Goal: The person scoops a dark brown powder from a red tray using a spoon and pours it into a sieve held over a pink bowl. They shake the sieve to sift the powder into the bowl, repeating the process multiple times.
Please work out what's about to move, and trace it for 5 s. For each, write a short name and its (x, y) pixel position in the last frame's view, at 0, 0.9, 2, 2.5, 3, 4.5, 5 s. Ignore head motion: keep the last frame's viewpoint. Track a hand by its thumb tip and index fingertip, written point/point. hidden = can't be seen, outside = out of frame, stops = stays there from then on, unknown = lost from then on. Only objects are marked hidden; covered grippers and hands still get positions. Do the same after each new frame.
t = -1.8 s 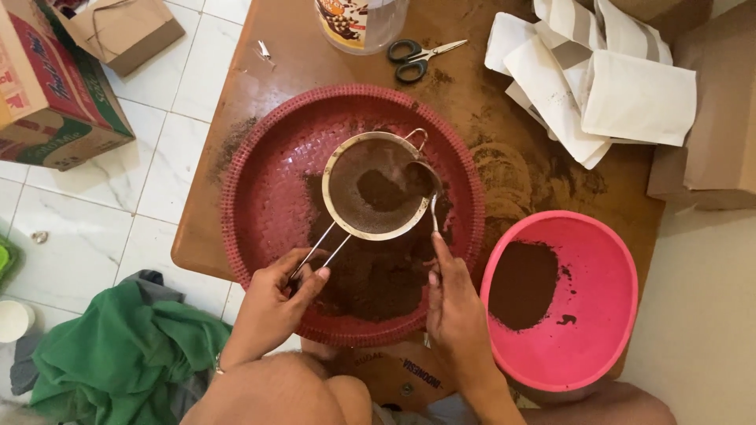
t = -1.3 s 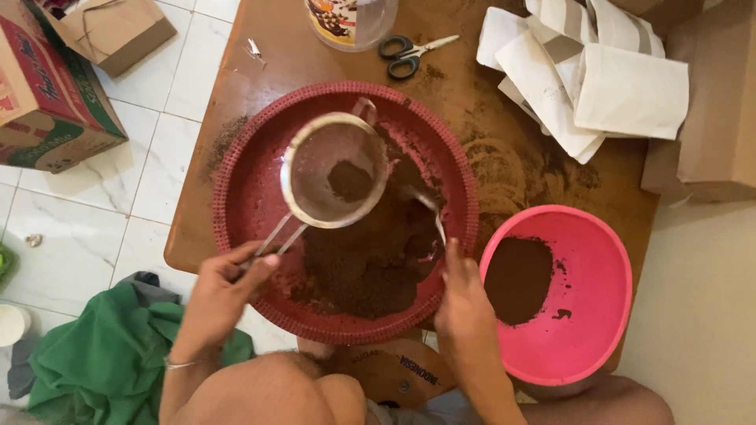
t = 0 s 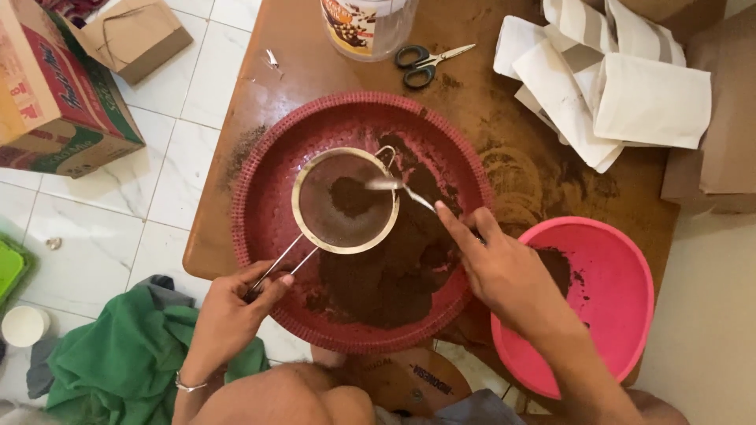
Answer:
round metal mesh sieve: (346, 201) (347, 204) (317, 192) (315, 192) (312, 197) (326, 199) (319, 197)
metal spoon: (421, 201) (429, 196) (460, 127) (444, 157) (444, 160) (397, 306) (393, 271)
left hand: (287, 285)/(293, 275) (285, 288)/(292, 275) (266, 277)/(274, 269) (263, 276)/(273, 268) (262, 281)/(273, 271) (270, 282)/(279, 272) (263, 283)/(273, 273)
right hand: (463, 255)/(445, 204) (489, 246)/(455, 200) (483, 172)/(471, 126) (477, 184)/(458, 144) (469, 187)/(450, 148) (412, 343)/(412, 304) (435, 317)/(410, 271)

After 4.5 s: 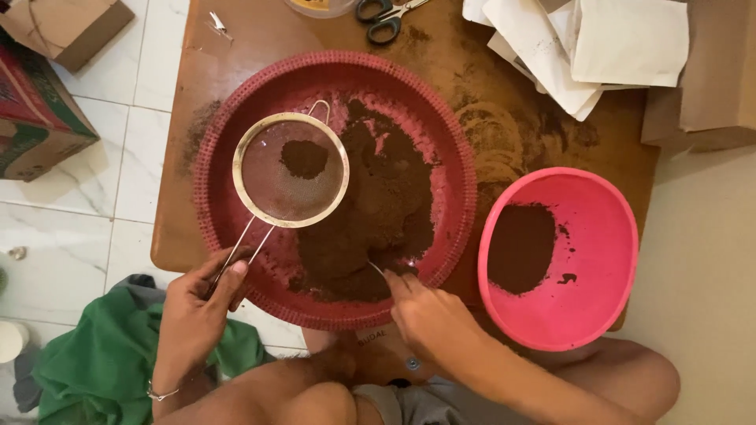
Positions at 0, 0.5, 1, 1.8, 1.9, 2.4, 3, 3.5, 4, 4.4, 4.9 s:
round metal mesh sieve: (291, 170) (282, 169) (274, 166) (269, 173) (271, 173) (267, 166) (265, 169) (266, 169) (270, 175) (264, 174) (238, 140)
metal spoon: (382, 273) (368, 238) (441, 260) (374, 274) (385, 269) (331, 283) (365, 294) (438, 258) (379, 302) (374, 274) (381, 103)
left hand: (242, 266)/(253, 254) (235, 268)/(246, 256) (233, 268)/(241, 253) (229, 276)/(239, 260) (229, 276)/(240, 260) (224, 272)/(235, 258) (223, 273)/(233, 258) (225, 274)/(235, 258) (228, 276)/(238, 260) (221, 279)/(232, 263) (196, 263)/(206, 238)
right hand: (400, 307)/(397, 268) (419, 279)/(384, 237) (482, 305)/(456, 255) (419, 328)/(391, 277) (428, 322)/(403, 273) (367, 324)/(345, 282) (405, 319)/(373, 284) (474, 298)/(451, 259) (395, 337)/(396, 311) (412, 334)/(392, 286) (409, 139)/(390, 108)

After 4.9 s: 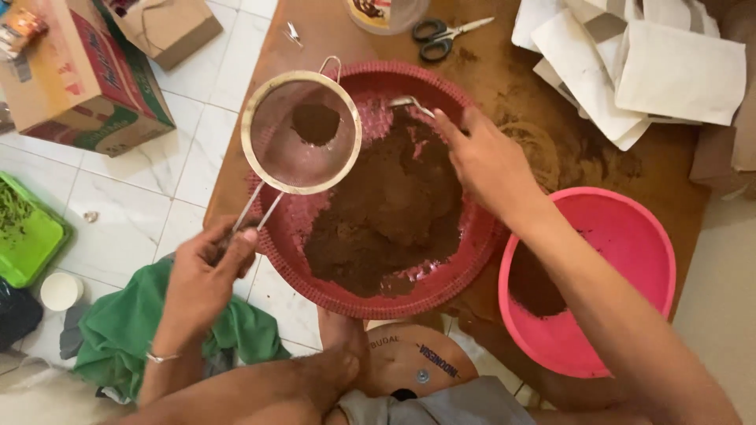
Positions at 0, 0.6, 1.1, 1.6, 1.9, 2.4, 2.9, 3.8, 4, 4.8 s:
round metal mesh sieve: (301, 132) (303, 139) (348, 55) (399, 74) (414, 94) (447, 107) (505, 150) (659, 272) (668, 281) (709, 273)
metal spoon: (428, 112) (481, 173) (474, 149) (483, 138) (483, 208) (454, 253) (458, 284) stops
left hand: (251, 234)/(262, 215) (259, 239)/(270, 222) (259, 161)/(277, 147) (306, 157)/(321, 159) (324, 173)/(337, 175) (347, 184)/(358, 187) (383, 223)/(390, 201) (520, 296)/(522, 278) (520, 294)/(529, 277) (548, 293)/(555, 277)
right hand: (450, 147)/(436, 117) (512, 197)/(489, 169) (500, 161)/(479, 144) (509, 158)/(490, 139) (497, 246)/(494, 208) (453, 296)/(459, 249) (562, 315)/(561, 272) outside outside outside

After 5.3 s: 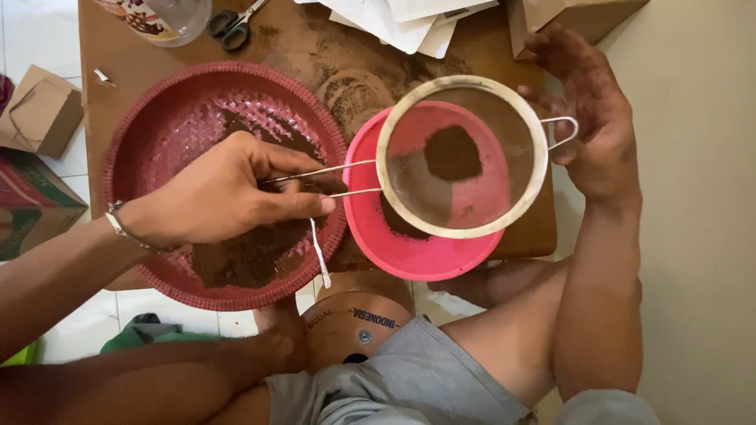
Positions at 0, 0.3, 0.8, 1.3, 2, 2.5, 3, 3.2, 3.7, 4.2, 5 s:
round metal mesh sieve: (462, 157) (460, 142) (470, 159) (479, 132) (492, 132) (503, 157) (507, 147) (498, 147) (498, 155) (501, 136) (482, 162)
left hand: (323, 208)/(344, 192) (327, 208)/(346, 190) (322, 206)/(342, 195) (338, 202)/(361, 189) (350, 207)/(374, 191) (353, 206)/(375, 192) (363, 200)/(386, 184) (361, 201)/(384, 185) (359, 201)/(380, 191) (362, 196)/(381, 184) (345, 206)/(359, 201)
right hand: (554, 164)/(553, 33) (555, 162)/(561, 41) (556, 148)/(568, 37) (586, 179)/(584, 43) (583, 154)/(598, 42) (582, 131)/(600, 43) (602, 138)/(608, 44) (613, 159)/(613, 43) (588, 147)/(607, 43) (586, 129)/(610, 46) (589, 151)/(594, 47)

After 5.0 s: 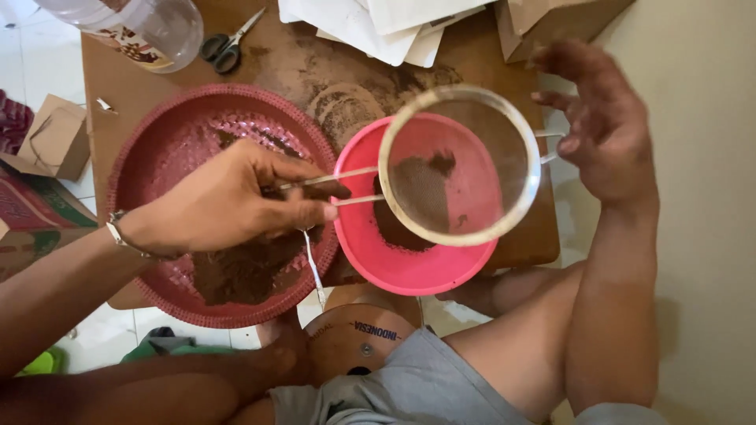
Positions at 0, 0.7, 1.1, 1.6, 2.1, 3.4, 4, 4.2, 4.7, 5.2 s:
round metal mesh sieve: (459, 165) (434, 152) (379, 151) (225, 158) (147, 203) (128, 150) (162, 166) (164, 171) (152, 156) (152, 161)
metal spoon: (311, 256) (311, 256) (311, 256) (311, 256) (311, 256) (303, 218) (173, 187) (143, 184) (248, 171) (264, 239)
left hand: (325, 215)/(340, 210) (298, 219)/(326, 203) (276, 221)/(291, 222) (108, 255)/(145, 241) (72, 293)/(106, 277) (77, 225)/(101, 217) (100, 227)/(121, 220) (104, 230)/(124, 224) (94, 222)/(121, 217) (92, 225)/(115, 216)
right hand: (572, 148)/(568, 44) (520, 132)/(522, 27) (489, 118)/(487, 34) (406, 179)/(403, 117) (392, 317)/(392, 304) (338, 239)/(342, 222) (252, 246)/(243, 212) (241, 239)/(217, 211) (324, 207)/(315, 186) (342, 264)/(348, 242)

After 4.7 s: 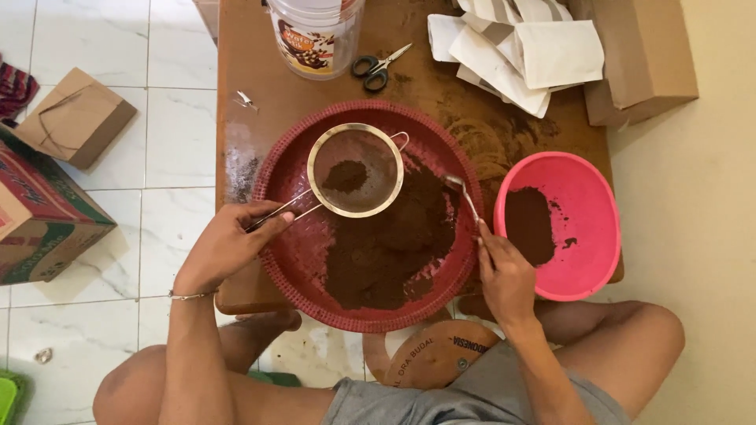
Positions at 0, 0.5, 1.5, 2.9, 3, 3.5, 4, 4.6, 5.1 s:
round metal mesh sieve: (356, 170) (354, 174) (352, 171) (522, 220) (534, 221) (549, 227) (530, 216) (535, 211) (533, 207)
metal spoon: (471, 207) (468, 264) (478, 246) (468, 289) stops
left hand: (284, 220)/(291, 218) (285, 222)/(285, 216) (283, 221)/(287, 215) (459, 284)/(459, 281) (473, 281)/(469, 279) (503, 304)/(496, 289) (467, 297)/(470, 287) (469, 277)/(468, 254) (466, 269)/(466, 248)
right hand: (482, 243)/(478, 225) (490, 293)/(488, 275) (493, 285)/(495, 263) (609, 219)/(601, 166) (609, 221)/(603, 162) (587, 208)/(575, 143) (579, 215)/(561, 152) (610, 205)/(574, 138) (621, 213)/(578, 138)

